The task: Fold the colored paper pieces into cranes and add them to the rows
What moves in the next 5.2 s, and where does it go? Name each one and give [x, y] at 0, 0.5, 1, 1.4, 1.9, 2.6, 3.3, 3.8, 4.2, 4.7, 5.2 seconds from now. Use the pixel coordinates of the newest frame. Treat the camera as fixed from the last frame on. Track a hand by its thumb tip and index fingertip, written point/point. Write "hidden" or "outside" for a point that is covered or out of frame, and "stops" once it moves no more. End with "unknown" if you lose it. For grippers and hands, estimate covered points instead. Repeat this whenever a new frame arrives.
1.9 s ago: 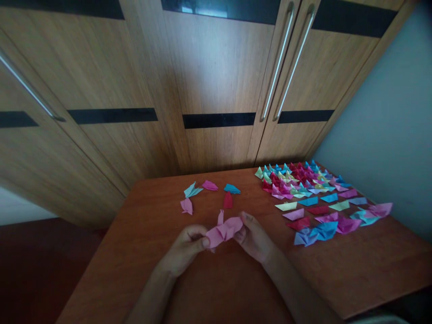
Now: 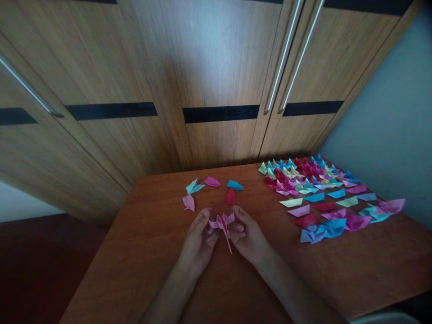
pink paper crane: [223, 223] [228, 226] [226, 233] [224, 218] [218, 217] [221, 221] [223, 242] [224, 231] [226, 246] [227, 246] [224, 244]
left hand: [211, 214]/[210, 214] [215, 219]/[210, 219] [219, 223]/[215, 217] [211, 216]/[215, 211] [216, 221]/[212, 210] [213, 218]/[210, 211] [220, 242]/[221, 252] [217, 232]/[217, 242] [212, 251]/[217, 261] [206, 253]/[213, 262] [199, 245]/[205, 253]
right hand: [235, 210]/[236, 213] [237, 210]/[237, 213] [229, 221]/[228, 216] [237, 209]/[232, 208] [231, 214]/[231, 214] [224, 227]/[225, 236] [230, 239]/[229, 251] [236, 225]/[234, 235] [243, 236]/[239, 249] [249, 238]/[241, 245] [246, 227]/[242, 244]

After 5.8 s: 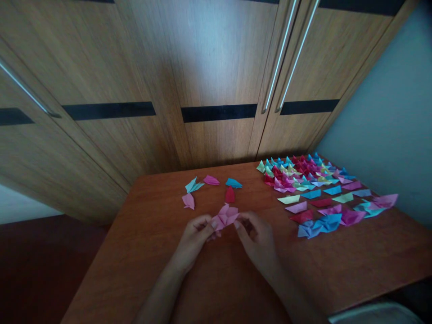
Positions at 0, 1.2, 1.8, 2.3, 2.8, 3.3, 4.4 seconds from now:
pink paper crane: [225, 218] [426, 218] [404, 213] stops
pink paper crane: [188, 201] [188, 201] [188, 201] [188, 201] [188, 201] [188, 200] [219, 216]
left hand: [217, 222]/[217, 233] [222, 221]/[225, 232] [220, 220]/[223, 228] [219, 219]/[223, 229] [218, 215]/[220, 222] [196, 202]/[187, 192] [218, 219]/[216, 201]
right hand: [238, 222]/[236, 224] outside [413, 222]/[413, 220] [411, 218]/[412, 220] [411, 214]/[415, 211] [253, 225]/[247, 228] [224, 218]/[218, 216]

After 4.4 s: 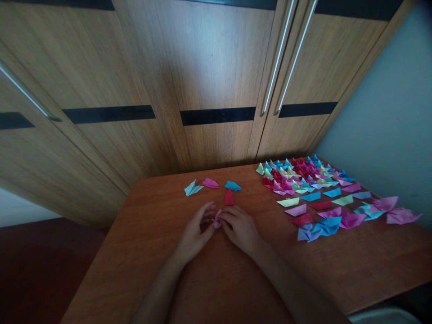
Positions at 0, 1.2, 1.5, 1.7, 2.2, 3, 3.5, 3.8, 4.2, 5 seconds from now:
pink paper crane: [217, 220] [219, 218] [216, 220] [218, 219] [219, 222] [222, 228] [224, 241] [225, 239] [223, 249] [223, 231]
left hand: [217, 222]/[215, 204] [217, 222]/[222, 218] [218, 221]/[222, 221] [216, 222]/[221, 224] [217, 224]/[219, 231] [216, 230]/[220, 238] [213, 249]/[215, 252] [212, 247]/[215, 250] [207, 243]/[210, 245] [216, 237]/[218, 243]
right hand: [223, 221]/[216, 219] [228, 216]/[222, 214] [224, 220]/[221, 221] [225, 217]/[226, 215] [226, 221]/[222, 221] [231, 223]/[231, 229] [237, 232]/[236, 239] [240, 230]/[237, 236] [244, 258]/[237, 258] [236, 230]/[232, 232]

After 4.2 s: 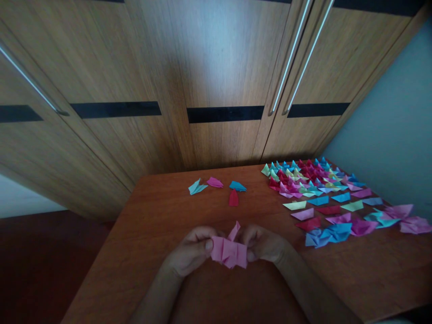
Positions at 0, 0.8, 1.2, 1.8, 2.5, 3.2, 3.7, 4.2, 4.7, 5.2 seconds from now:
pink paper crane: [229, 252] [228, 232] [225, 228] [228, 231] [229, 228] [230, 228] [229, 228] [228, 230] [229, 235] [225, 229]
left hand: [212, 244]/[215, 246] [221, 237]/[222, 244] [218, 232]/[222, 238] [220, 228]/[213, 241] [220, 224]/[217, 239] [221, 222]/[213, 240] [217, 220]/[210, 238] [225, 230]/[225, 239] [219, 234]/[220, 242] [216, 228]/[215, 237]
right hand: [251, 262]/[243, 261] [241, 231]/[237, 233] [234, 227]/[232, 232] [238, 223]/[243, 234] [239, 219]/[243, 233] [241, 217]/[244, 232] [241, 217]/[246, 231] [237, 222]/[242, 236] [239, 223]/[244, 238] [238, 223]/[241, 235]

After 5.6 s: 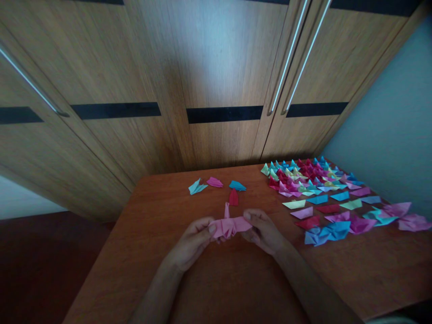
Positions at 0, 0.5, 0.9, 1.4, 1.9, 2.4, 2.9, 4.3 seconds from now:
pink paper crane: [229, 226] [229, 225] [229, 235] [230, 221] [228, 224] [231, 236] [231, 241] [246, 214]
left hand: [218, 227]/[220, 235] [227, 229]/[228, 233] [220, 234]/[222, 247] [220, 225]/[223, 229] [214, 230]/[219, 239] [211, 249]/[216, 258] [202, 251]/[209, 262] [229, 237]/[232, 237]
right hand: [245, 214]/[250, 229] [233, 226]/[232, 228] [241, 225]/[244, 236] [249, 212]/[249, 230] [244, 217]/[244, 229] [255, 232]/[252, 250] [262, 236]/[258, 248] [258, 220]/[255, 218]

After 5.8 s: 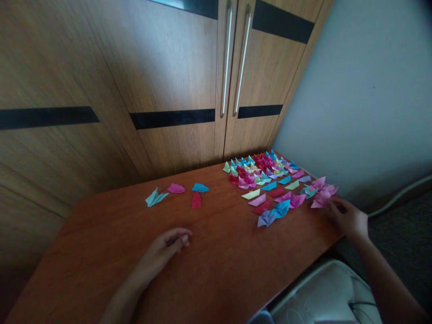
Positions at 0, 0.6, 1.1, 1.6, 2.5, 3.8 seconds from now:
red folded paper piece: [196, 200] [196, 200] [196, 200] [196, 200] [194, 204] [184, 226]
left hand: [188, 237]/[193, 236] [188, 236]/[192, 235] [188, 236]/[193, 236] [189, 236]/[193, 236] [187, 236]/[191, 231] [183, 228]/[189, 225]

